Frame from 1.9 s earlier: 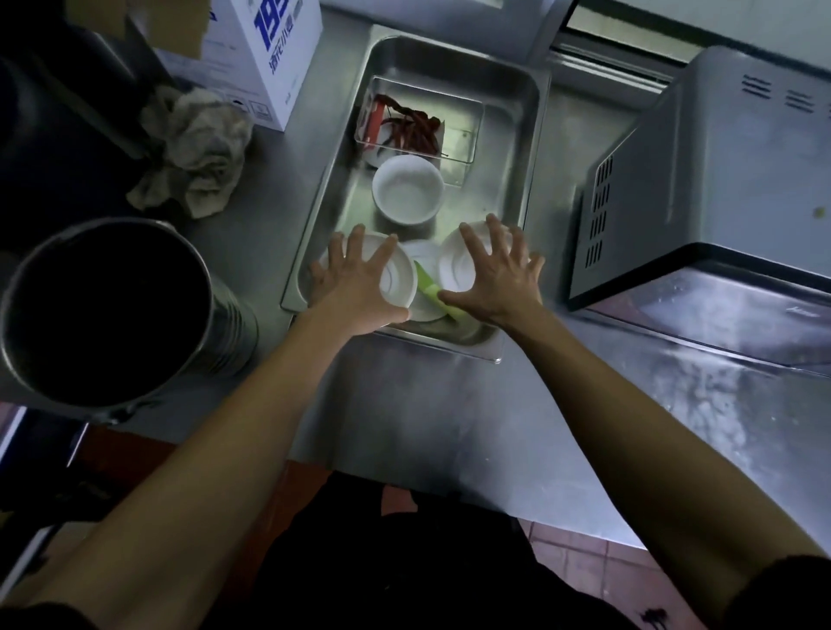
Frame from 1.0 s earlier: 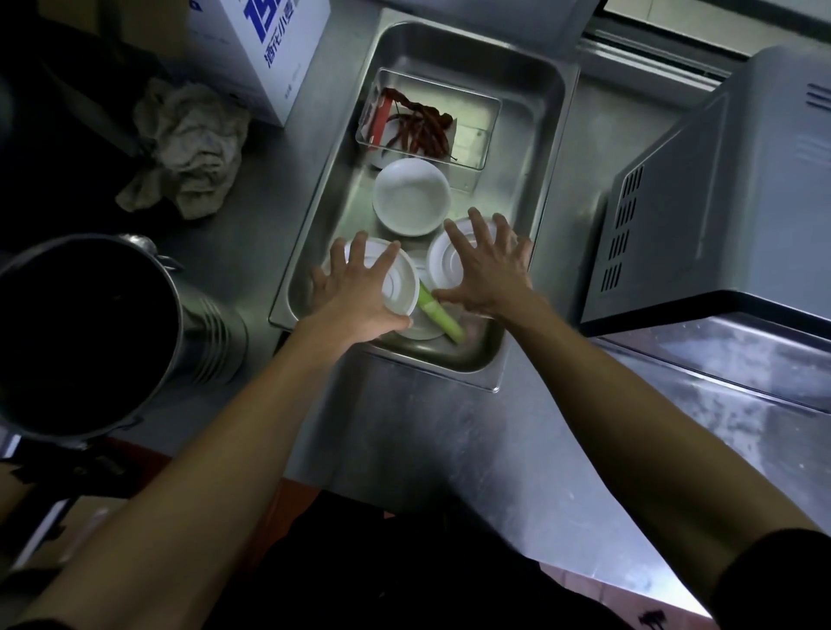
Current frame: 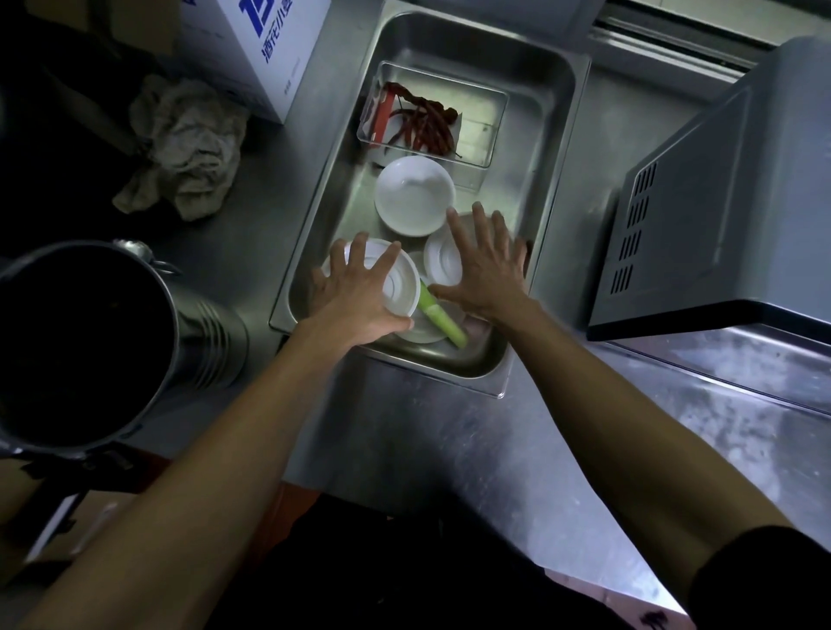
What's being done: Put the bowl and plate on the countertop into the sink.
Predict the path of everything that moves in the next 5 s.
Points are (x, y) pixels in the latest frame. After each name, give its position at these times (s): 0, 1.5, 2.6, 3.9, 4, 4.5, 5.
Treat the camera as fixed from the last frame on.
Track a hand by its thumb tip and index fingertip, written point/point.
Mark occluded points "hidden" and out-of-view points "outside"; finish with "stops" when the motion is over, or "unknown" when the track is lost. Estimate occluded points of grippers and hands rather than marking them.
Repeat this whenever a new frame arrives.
small white saucer: (377, 282) (349, 303) (387, 295) (396, 294) (394, 294) (381, 292) (381, 292)
green vegetable stalk: (436, 313) (405, 286) (453, 274) (463, 268) (466, 269) (489, 257) (533, 246)
left hand: (414, 326)/(396, 240) (389, 344)/(368, 254) (422, 342)/(413, 252) (435, 337)/(416, 255) (436, 337)/(417, 255) (455, 327)/(439, 252) (490, 307)/(496, 230)
right hand: (426, 292)/(454, 209) (433, 318)/(423, 291) (474, 314)/(475, 281) (478, 303)/(482, 273) (479, 304)/(484, 275) (504, 296)/(508, 269) (540, 277)/(552, 260)

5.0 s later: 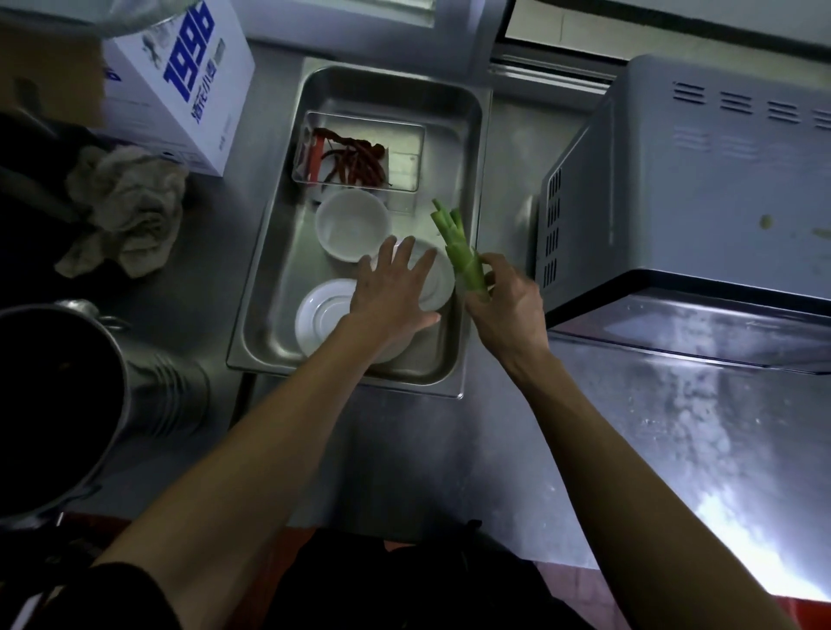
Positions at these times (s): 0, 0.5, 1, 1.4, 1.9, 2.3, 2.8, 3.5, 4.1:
small white saucer: (414, 275) (414, 275) (414, 275) (414, 275) (415, 275) (420, 273) (413, 277) (325, 317) (323, 315)
green vegetable stalk: (462, 253) (467, 248) (461, 246) (460, 249) (462, 245) (467, 238) (468, 250) (381, 280) (374, 284)
left hand: (438, 316)/(430, 245) (445, 314)/(441, 246) (432, 311)/(425, 244) (434, 313)/(431, 243) (440, 314)/(433, 240) (451, 313)/(435, 237) (445, 323)/(423, 244) (364, 353)/(326, 280) (360, 354)/(326, 278)
right hand: (472, 280)/(481, 263) (477, 272)/(485, 254) (471, 272)/(479, 253) (474, 275)/(481, 253) (479, 272)/(481, 250) (478, 260)/(485, 246) (480, 286)/(485, 261) (405, 321)/(403, 282) (396, 319)/(396, 285)

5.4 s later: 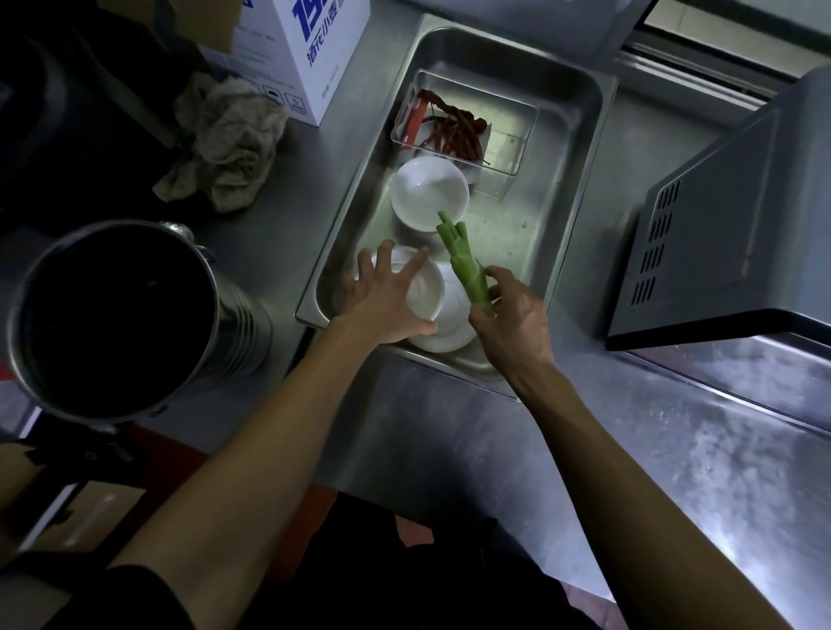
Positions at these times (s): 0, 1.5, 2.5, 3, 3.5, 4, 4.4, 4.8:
small white saucer: (403, 286) (440, 305) stops
green vegetable stalk: (467, 266) (479, 242) (417, 187) (417, 186) (434, 179) stops
left hand: (435, 332)/(426, 250) (457, 297)/(444, 244) (411, 231)/(419, 181) (410, 230)/(418, 182) (440, 244)/(435, 194) (496, 324)/(497, 272) (640, 471)/(660, 411) outside
right hand: (477, 306)/(486, 270) (505, 285)/(507, 252) (452, 188)/(440, 181) (453, 195)/(446, 177) (480, 227)/(483, 194) (542, 326)/(548, 291) (702, 518)/(728, 476) outside

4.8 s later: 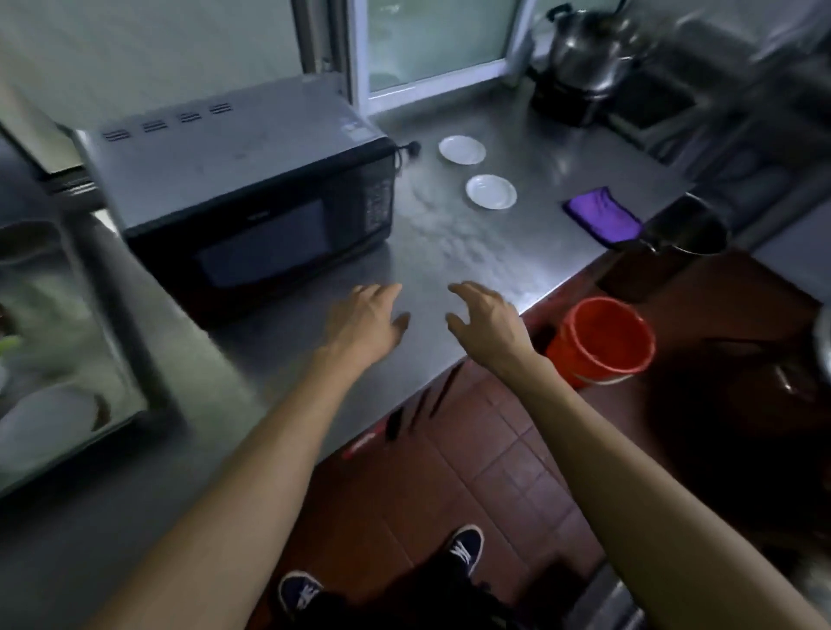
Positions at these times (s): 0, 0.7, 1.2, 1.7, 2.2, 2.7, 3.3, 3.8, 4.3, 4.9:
small white saucer: (491, 192) (491, 192) (491, 192) (491, 192) (491, 192) (492, 188) (512, 163) (515, 159) (526, 148) (515, 160)
small white saucer: (462, 149) (462, 149) (462, 149) (462, 149) (462, 149) (462, 149) (463, 149) (464, 154) (475, 146) (467, 174)
left hand: (407, 315)/(394, 285) (574, 274)/(558, 253) (518, 214)/(505, 204) (483, 174)/(473, 172) (465, 165)/(458, 166) (463, 161)/(456, 162) (485, 157)/(466, 136) (491, 158)/(468, 137) (503, 154)/(480, 128) (504, 178)/(468, 150)
right hand: (451, 315)/(453, 286) (614, 289)/(613, 264) (549, 224)/(551, 203) (506, 198)/(503, 175) (478, 206)/(471, 174) (482, 203)/(475, 176) (497, 173)/(502, 147) (500, 168)/(505, 145) (511, 159)/(515, 132) (504, 179)/(498, 144)

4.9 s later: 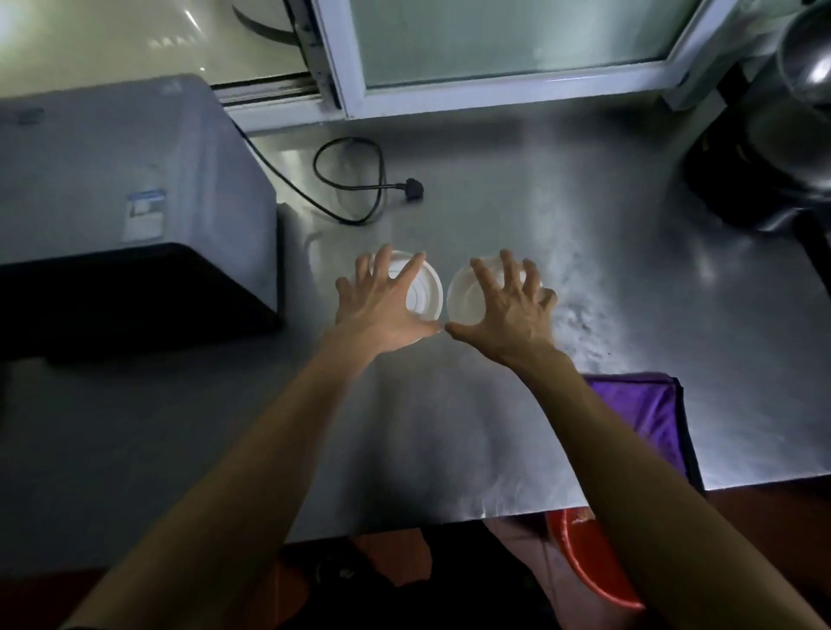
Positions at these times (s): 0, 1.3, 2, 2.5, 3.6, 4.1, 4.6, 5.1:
small white saucer: (492, 299) outside outside outside outside outside outside hidden
small white saucer: (400, 291) outside outside outside outside outside outside outside
left hand: (443, 329)/(419, 254) outside outside outside outside outside outside outside
right hand: (446, 328)/(478, 259) outside outside outside outside outside outside outside

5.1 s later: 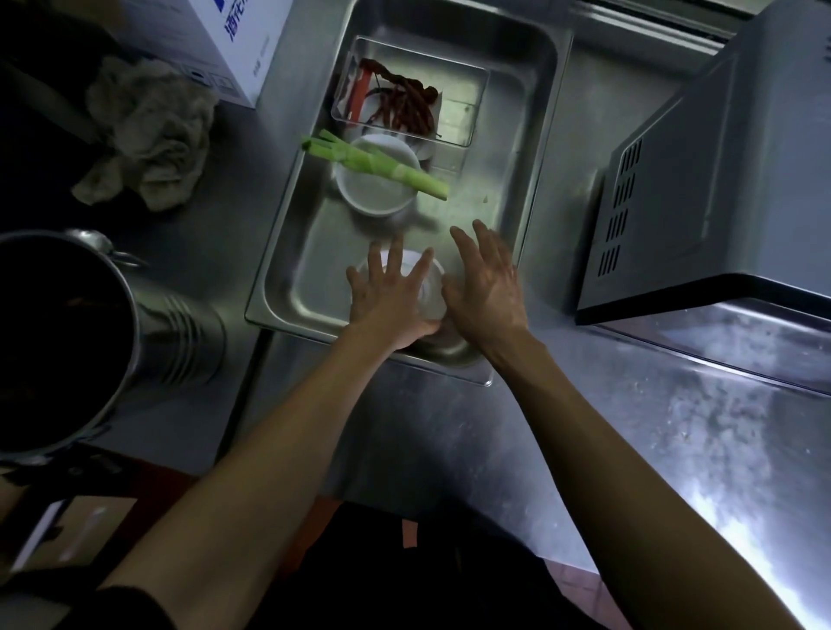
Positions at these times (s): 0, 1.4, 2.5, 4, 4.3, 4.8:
green vegetable stalk: (377, 164) (377, 164) (383, 163) (397, 274) (407, 293) (367, 337)
small white saucer: (400, 291) (400, 272) stops
left hand: (445, 324)/(428, 245) (392, 276)/(381, 238) (365, 177)/(384, 150) (395, 283)/(395, 256) (411, 295)/(405, 260) (524, 383)/(524, 330)
right hand: (451, 275)/(459, 228) (421, 280)/(421, 245) (437, 187)/(426, 168) (436, 293)/(433, 268) (457, 306)/(462, 274) (591, 426)/(606, 387)

